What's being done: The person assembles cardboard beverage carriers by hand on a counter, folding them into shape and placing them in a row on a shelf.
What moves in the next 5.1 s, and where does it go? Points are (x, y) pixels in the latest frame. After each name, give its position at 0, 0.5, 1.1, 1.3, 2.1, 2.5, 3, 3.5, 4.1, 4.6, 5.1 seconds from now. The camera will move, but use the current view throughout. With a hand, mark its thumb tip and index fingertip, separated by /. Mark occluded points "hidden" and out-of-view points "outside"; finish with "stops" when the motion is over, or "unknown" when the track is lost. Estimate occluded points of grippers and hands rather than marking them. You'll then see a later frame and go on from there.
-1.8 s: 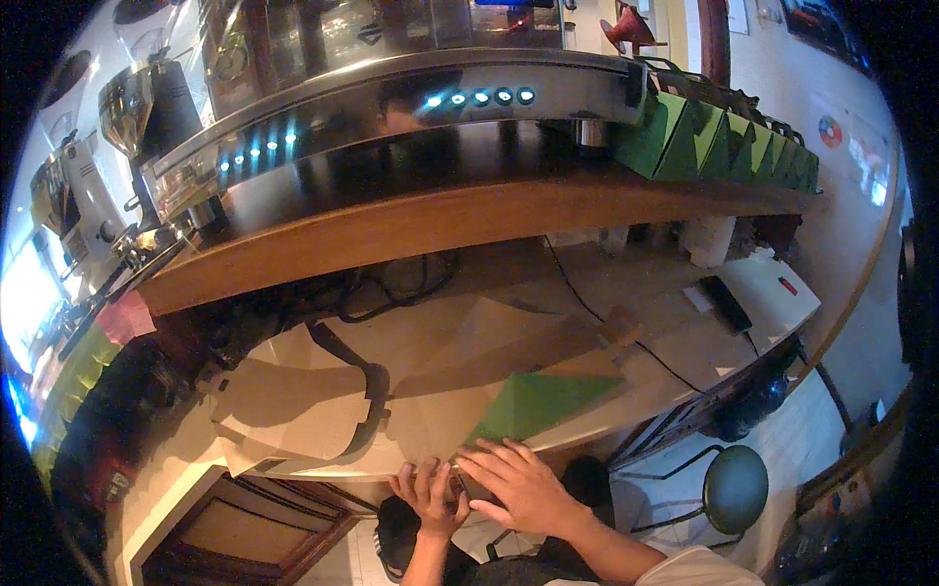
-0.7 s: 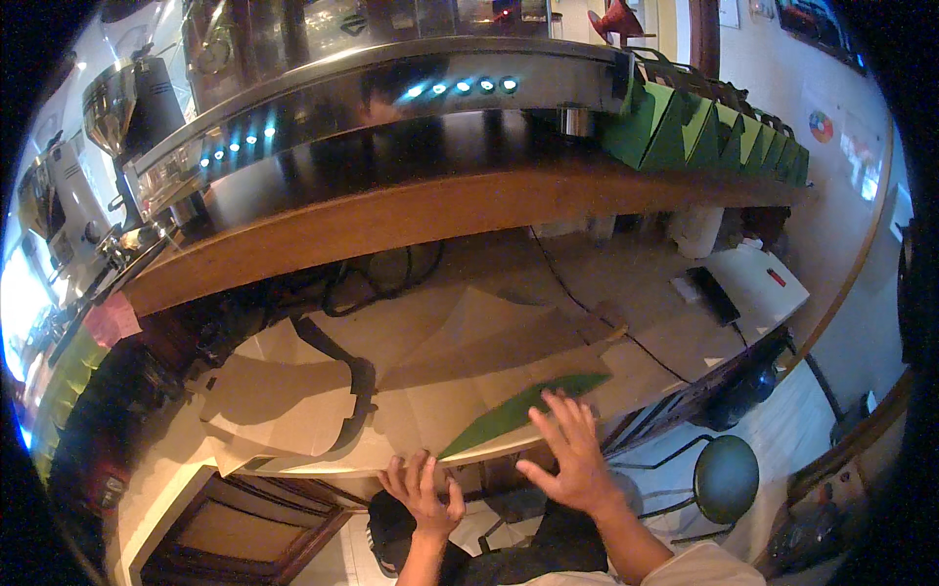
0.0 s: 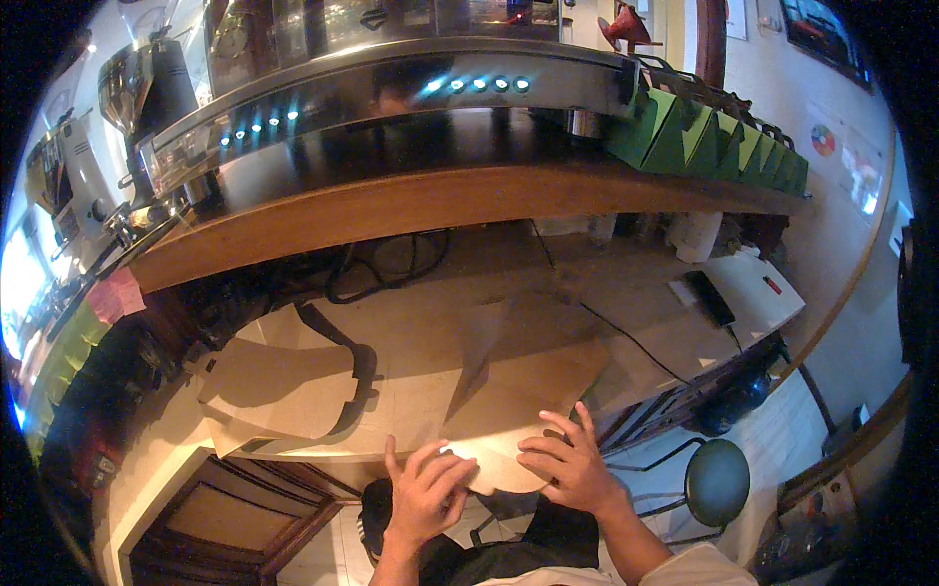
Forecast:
green and brown cardboard carrier: (525, 388) (511, 365) (511, 368) (510, 370) (498, 372) (501, 378) (493, 366) (497, 370) (496, 370) (496, 367) (494, 362)
left hand: (460, 489)/(473, 461) (452, 451)/(455, 443) (464, 462)/(461, 446) (478, 437)/(470, 414) (432, 439)/(447, 406) (423, 440)/(440, 417) (425, 419)/(424, 383) (438, 421)/(420, 384) (420, 427)/(438, 399) (420, 423)/(414, 378) (456, 407)/(424, 385)
right hand: (528, 479)/(526, 460) (556, 449)/(551, 442) (549, 459)/(552, 440) (555, 431)/(555, 405) (582, 405)/(565, 387) (584, 428)/(565, 410) (552, 394)/(561, 363) (582, 414)/(572, 391) (576, 412)/(558, 391) (565, 404)/(565, 377) (538, 405)/(556, 376)

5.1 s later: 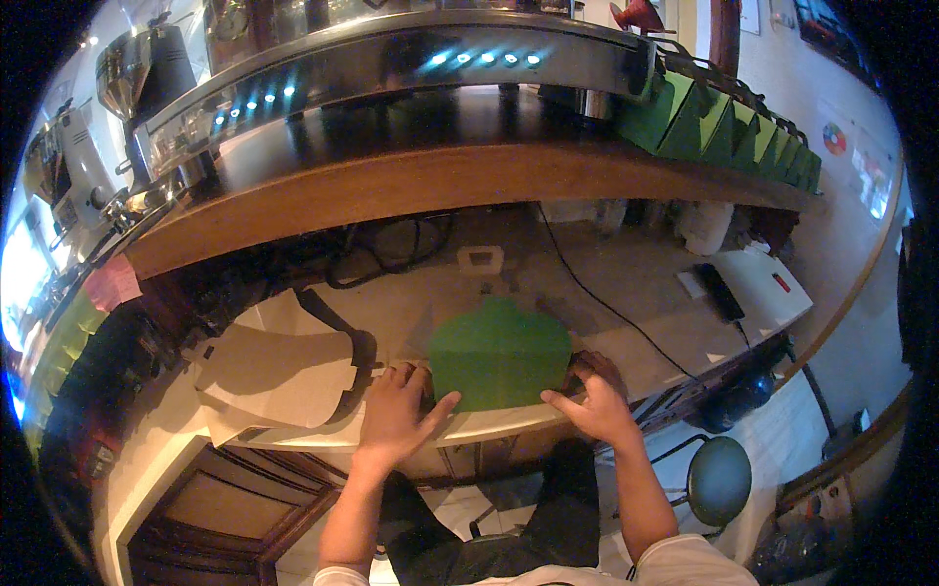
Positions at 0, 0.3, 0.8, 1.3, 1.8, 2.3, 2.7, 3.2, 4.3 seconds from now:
left hand: (457, 398)/(424, 374) (459, 393)/(425, 381) (456, 396)/(422, 395) (455, 396)/(421, 396) (455, 398)/(420, 400) (454, 397)/(421, 399) (455, 399)/(421, 399) (455, 398)/(420, 401) (463, 421)/(422, 387)

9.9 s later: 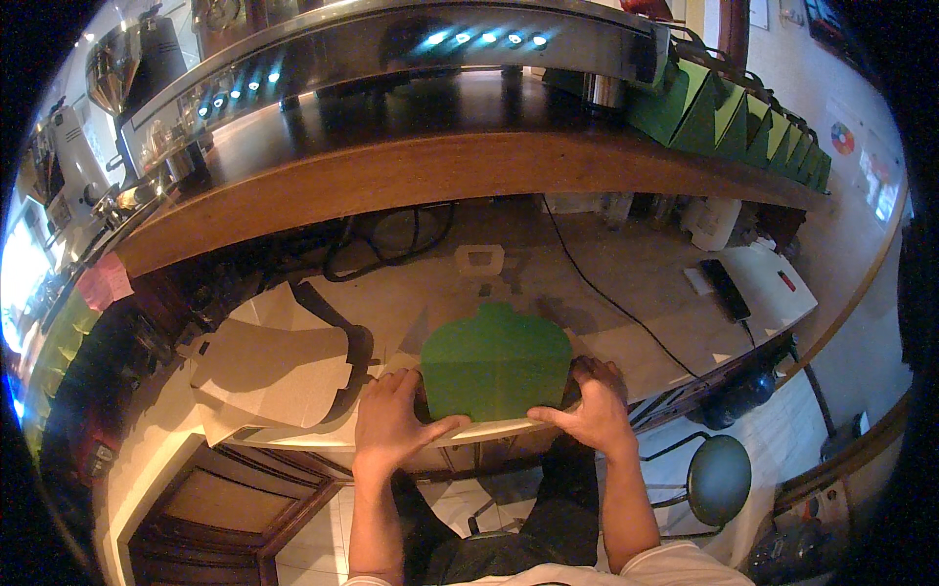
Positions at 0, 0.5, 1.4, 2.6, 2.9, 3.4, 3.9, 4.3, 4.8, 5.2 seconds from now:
green and brown cardboard carrier: (494, 356) (494, 356) (495, 356) (528, 385) (539, 376) (579, 354) (495, 371) (503, 360) (502, 378) (502, 370)
left hand: (462, 415)/(420, 383) (461, 418)/(420, 383) (460, 414)/(420, 382) (449, 464)/(449, 431) (411, 433)/(424, 389) (381, 424)/(383, 397) (387, 428)/(389, 370) (409, 387)/(398, 335) (439, 410)/(422, 357) (433, 405)/(422, 352)
right hand: (531, 410)/(564, 373) (532, 409)/(563, 370) (533, 408)/(564, 372) (599, 464)/(620, 444) (493, 496)/(484, 459) (554, 455)/(542, 425) (590, 415)/(592, 374) (589, 392)/(585, 342) (585, 403)/(588, 375) (571, 391)/(591, 320)

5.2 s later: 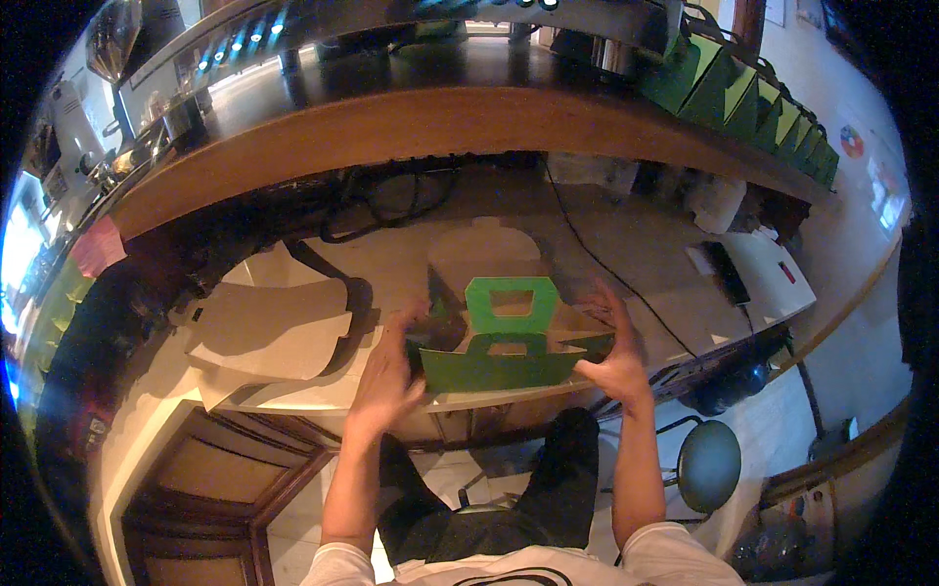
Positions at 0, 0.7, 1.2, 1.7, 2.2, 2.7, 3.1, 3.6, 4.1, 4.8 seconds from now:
green and brown cardboard carrier: (503, 334) (494, 321) (489, 319) (490, 326) (494, 327) (495, 328) (492, 329) (494, 345) (500, 328) (488, 286)
left hand: (431, 368)/(421, 312) (455, 373)/(409, 293) (455, 363)/(382, 293) (456, 370)/(383, 296) (453, 367)/(390, 289) (462, 380)/(403, 290) (463, 377)/(410, 289) (400, 345)/(348, 280) (442, 389)/(431, 319) (474, 302)/(455, 261)
right hand: (572, 361)/(595, 289) (568, 356)/(584, 290) (570, 353)/(589, 289) (556, 339)/(604, 279) (547, 348)/(553, 306) (514, 377)/(545, 303) (510, 390)/(547, 309) (596, 334)/(637, 277) (528, 366)/(549, 327) (519, 286)/(526, 271)

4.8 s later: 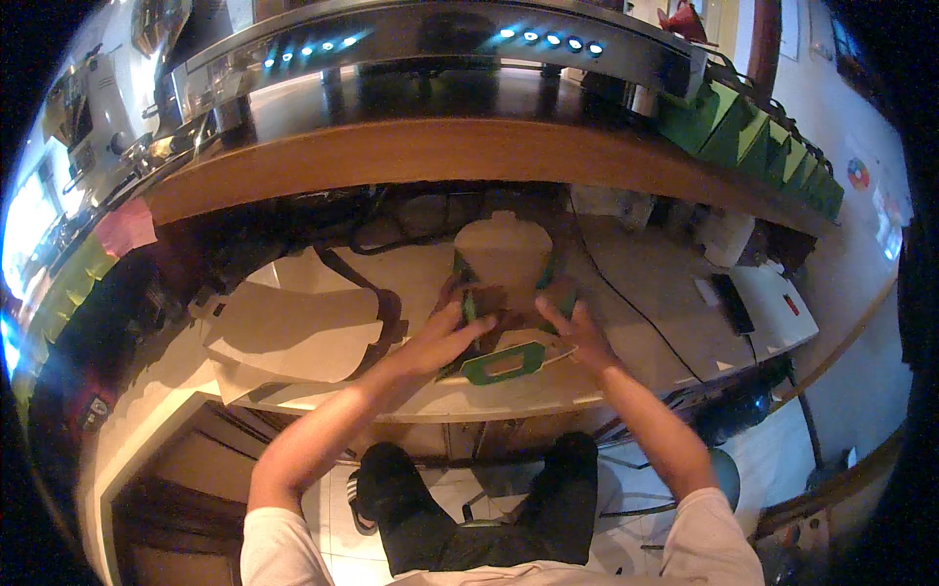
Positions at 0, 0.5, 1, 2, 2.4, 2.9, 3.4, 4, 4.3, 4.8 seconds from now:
green and brown cardboard carrier: (505, 308) (519, 272) (519, 260) (509, 276) (510, 256) (495, 265) (497, 274) (490, 288) (489, 289) (488, 310)
left hand: (492, 322)/(474, 283) (479, 273)/(450, 219) (473, 272)/(447, 224) (456, 311)/(456, 228) (483, 278)/(451, 231) (454, 250)/(436, 236) (457, 250)/(447, 237) (462, 244)/(446, 245) (441, 235)/(443, 243) (391, 221)/(396, 212)
right hand: (534, 310)/(540, 296) (565, 250)/(569, 229) (590, 247)/(573, 227) (543, 244)/(548, 236) (568, 231)/(551, 228) (545, 242)/(544, 237) (526, 281)/(543, 220) (527, 289)/(516, 257) (533, 273)/(523, 258) (589, 223)/(580, 217)

